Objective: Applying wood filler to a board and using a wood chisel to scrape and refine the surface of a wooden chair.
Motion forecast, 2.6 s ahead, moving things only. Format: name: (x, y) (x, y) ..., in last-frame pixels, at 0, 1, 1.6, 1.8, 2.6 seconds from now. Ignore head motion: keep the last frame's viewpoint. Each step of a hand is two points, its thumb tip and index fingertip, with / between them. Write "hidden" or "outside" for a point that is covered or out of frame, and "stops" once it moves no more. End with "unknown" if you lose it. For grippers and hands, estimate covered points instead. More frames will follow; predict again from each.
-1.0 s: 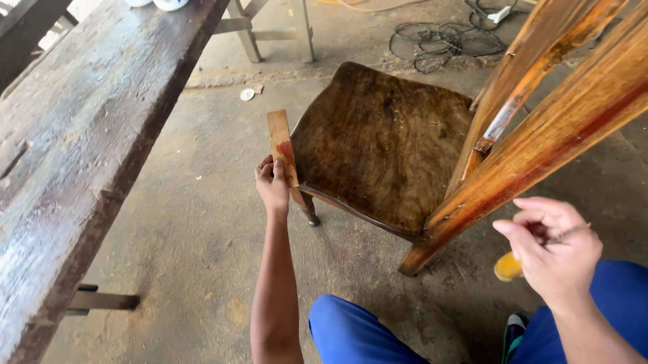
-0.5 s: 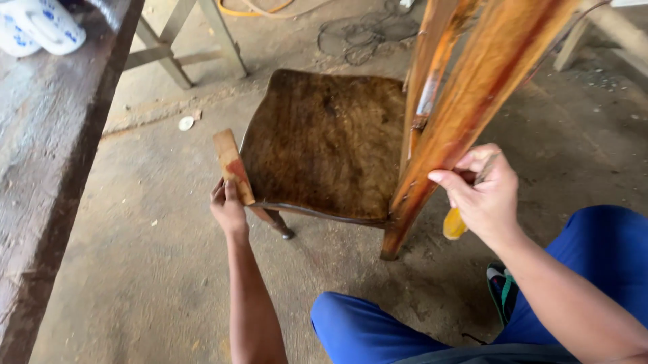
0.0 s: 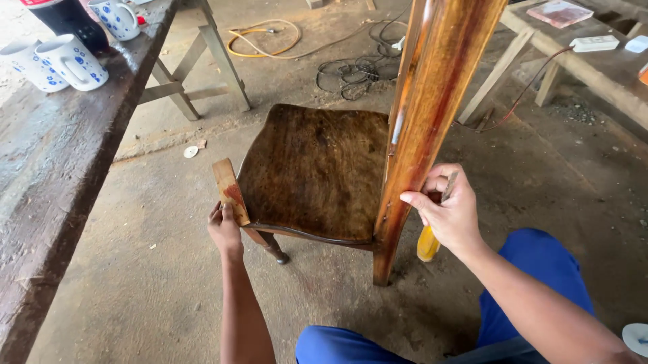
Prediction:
small wooden board with reddish filler: (231, 191) (275, 203) (334, 221) (395, 277) (488, 197)
yellow-handled wood chisel: (432, 231) (493, 290) (502, 267) (507, 263) (534, 207)
left hand: (227, 205)/(234, 210) (276, 219)/(276, 219) (347, 243)/(349, 243) (413, 294)/(409, 296) (503, 219)/(496, 223)
right hand: (405, 196)/(429, 177) (461, 264)/(455, 258) (485, 243)/(473, 236) (495, 237)/(482, 235) (516, 193)/(508, 187)

